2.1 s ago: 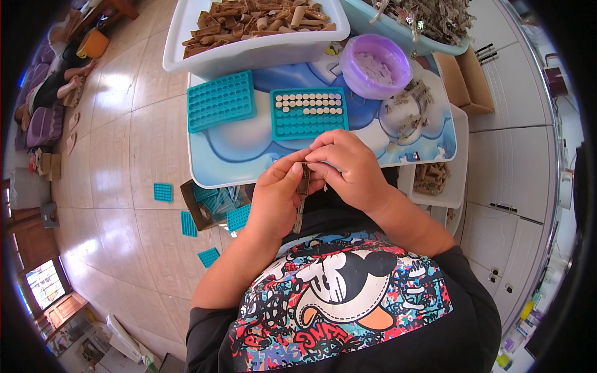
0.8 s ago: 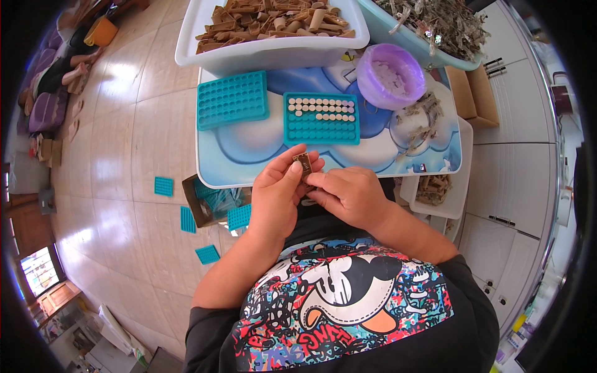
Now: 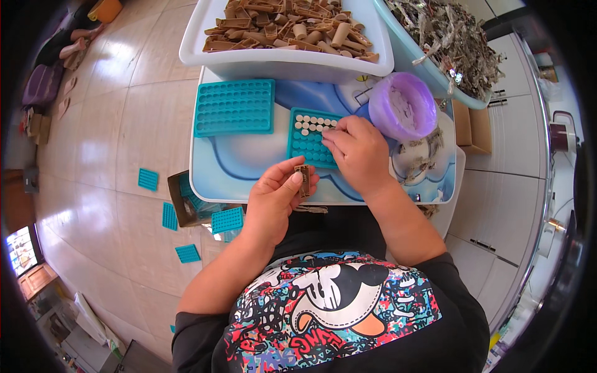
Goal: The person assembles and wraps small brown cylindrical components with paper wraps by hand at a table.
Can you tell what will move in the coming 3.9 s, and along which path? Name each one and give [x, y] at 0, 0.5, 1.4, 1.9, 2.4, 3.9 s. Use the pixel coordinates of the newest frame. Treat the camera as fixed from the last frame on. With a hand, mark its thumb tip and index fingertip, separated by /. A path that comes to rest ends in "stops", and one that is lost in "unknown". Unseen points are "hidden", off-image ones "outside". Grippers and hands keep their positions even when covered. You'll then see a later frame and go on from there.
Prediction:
silver button battery: [325, 136] [306, 172] hidden hidden hidden hidden
silver button battery: [305, 132] [305, 132] [304, 132] [307, 163] [305, 170] hidden
silver button battery: [333, 140] [333, 140] [333, 140] [333, 140] [333, 140] [307, 174]
right hand: [329, 142]/[330, 134] [314, 175]/[322, 170] [316, 138]/[316, 132] [316, 164]/[322, 158] [318, 175]/[316, 165] [322, 180]/[316, 174]

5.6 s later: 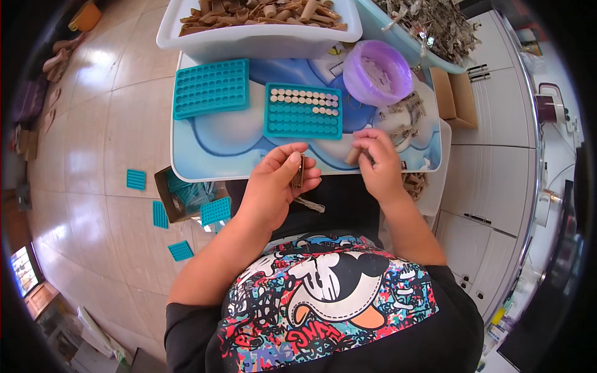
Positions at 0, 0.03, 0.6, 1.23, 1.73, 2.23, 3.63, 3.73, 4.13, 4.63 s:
brown cork-shaped casing base: [298, 172] [300, 173] [304, 175] [311, 178] [303, 172] [299, 173] [331, 176] [334, 177] [331, 171] [330, 177]
brown cork-shaped casing cover: [354, 155] [351, 157] [353, 150] [327, 167] [313, 172] [308, 173] [333, 174] [336, 174] [332, 170] [333, 175]
left hand: [295, 153]/[304, 148] [296, 153]/[305, 149] [302, 156]/[310, 150] [306, 158]/[315, 152] [299, 155]/[309, 147] [289, 148]/[312, 148] [323, 185]/[322, 163] [327, 188]/[327, 166] [322, 169]/[327, 166] [325, 179]/[326, 175]
right hand: [365, 152]/[356, 142] [365, 152]/[356, 143] [348, 158]/[357, 134] [326, 188]/[330, 146] [314, 190]/[317, 152] [310, 196]/[312, 154] [342, 180]/[339, 162] [343, 182]/[341, 164] [344, 165]/[338, 164] [341, 170]/[334, 166]

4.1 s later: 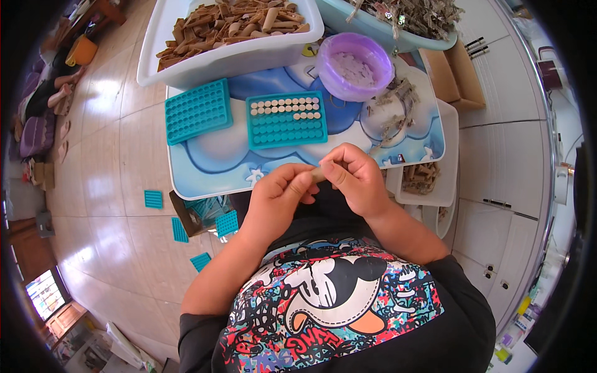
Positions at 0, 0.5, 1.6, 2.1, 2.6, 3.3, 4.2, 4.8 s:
brown cork-shaped casing base: [316, 175] [317, 181] [302, 181] [302, 180] [303, 180] [304, 182] [464, 153] hidden
brown cork-shaped casing cover: [317, 173] [319, 178] [303, 180] [303, 178] [304, 178] [306, 181] [464, 153] hidden
bundled LED wire string: hidden hidden [310, 213] [313, 208] [314, 205] [313, 210] [448, 167] hidden
small white plastic tab: hidden hidden hidden [310, 168] [309, 165] [311, 170] [468, 151] hidden
left hand: [306, 174]/[314, 170] [311, 184]/[315, 179] [293, 167]/[305, 159] [291, 166]/[302, 155] [293, 166]/[303, 155] [298, 168]/[309, 159] [279, 12]/[293, 3] outside
right hand: [325, 168]/[323, 167] [325, 173]/[320, 169] [360, 60]/[355, 57] [321, 168]/[323, 163] [315, 171]/[318, 166] [316, 174]/[322, 169] [469, 149]/[471, 144] [398, 157]/[406, 151]

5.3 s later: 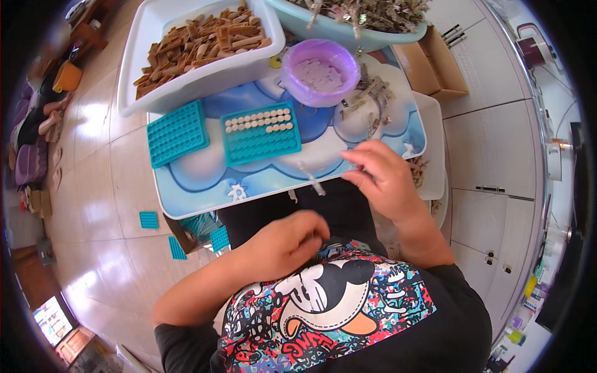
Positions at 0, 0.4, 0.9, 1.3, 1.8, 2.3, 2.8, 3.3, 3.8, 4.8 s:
brown cork-shaped casing base: [263, 102] [299, 194] [293, 200] [290, 198] [261, 205] [274, 191] [276, 193] [260, 185] stops
bundled LED wire string: [313, 181] [289, 206] [281, 209] [281, 209] [291, 234] [276, 235] [271, 237] [261, 215] [281, 218] [262, 216]
left hand: [313, 246]/[323, 237] [296, 208]/[289, 198] [294, 208]/[285, 200] [292, 209]/[284, 200] [258, 183]/[266, 166] [256, 177]/[278, 164] [259, 180]/[278, 167] [249, 178]/[258, 167] [241, 177]/[249, 166] [246, 172]/[258, 163]
right hand: [354, 169]/[351, 152] [311, 198]/[297, 179] [304, 198]/[292, 184] [301, 198]/[292, 182] [301, 191]/[300, 186] [282, 185]/[282, 180] [283, 180]/[281, 174] [273, 207]/[277, 184] [273, 208]/[274, 193] [279, 129]/[277, 121]

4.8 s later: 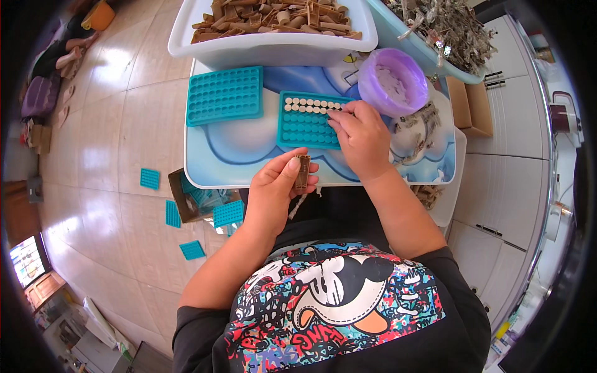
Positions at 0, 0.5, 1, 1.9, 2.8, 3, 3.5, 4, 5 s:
brown cork-shaped casing base: [302, 173] [305, 170] [305, 168] [306, 169] [298, 175] [300, 171] [295, 171] [309, 177] [320, 178]
bundled LED wire string: [298, 206] [300, 203] [301, 202] [302, 202] [303, 202] [302, 202] [304, 203] [309, 211] hidden
brown cork-shaped casing cover: hidden hidden hidden hidden hidden [285, 16] [285, 60] [321, 167] [325, 175]
silver button battery: [331, 119] [306, 162] hidden hidden hidden hidden hidden hidden hidden
silver button battery: [344, 122] [344, 122] [338, 127] [329, 136] hidden hidden hidden hidden hidden
left hand: [294, 158]/[305, 151] [295, 156]/[307, 153] [296, 155]/[308, 153] [297, 155]/[308, 153] [292, 158]/[303, 158] [296, 156]/[306, 155] [287, 155]/[301, 154] [303, 157]/[314, 153] [326, 184]/[319, 155]
right hand: [335, 123]/[337, 115] [313, 166]/[318, 159] [335, 131]/[339, 126] [333, 141]/[339, 136] [323, 72]/[322, 64] [303, 17]/[293, 7] [299, 76]/[289, 51] [324, 186]/[323, 156] [325, 184]/[325, 158]

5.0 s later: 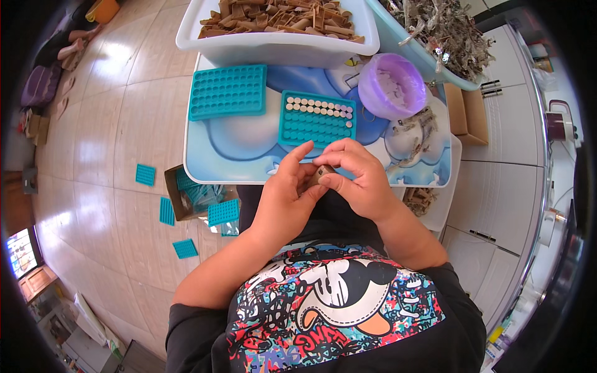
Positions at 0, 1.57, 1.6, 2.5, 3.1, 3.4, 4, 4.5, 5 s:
brown cork-shaped casing base: [318, 176] [319, 180] [318, 180] [320, 183] [319, 182] [322, 183] [334, 192] [467, 186] hidden
brown cork-shaped casing cover: [324, 173] [321, 179] [320, 179] [322, 182] [321, 181] [323, 182] [336, 191] [467, 186] hidden
small white plastic tab: hidden [403, 88] [401, 90] [330, 171] [329, 169] [332, 170] hidden hidden hidden
left hand: [324, 183]/[318, 154] [312, 165]/[323, 158] [312, 165]/[323, 158] [313, 167]/[326, 161] [314, 167]/[325, 161] [315, 168]/[326, 163] [331, 165]/[341, 170] [324, 8]/[290, 4] outside
right hand: [324, 182]/[324, 156] [407, 86]/[405, 79] [407, 88]/[405, 82] [335, 173]/[340, 171] [334, 173]/[338, 169] [336, 172]/[342, 169] [346, 187]/[349, 166] [475, 182]/[473, 181] [405, 173]/[408, 163]

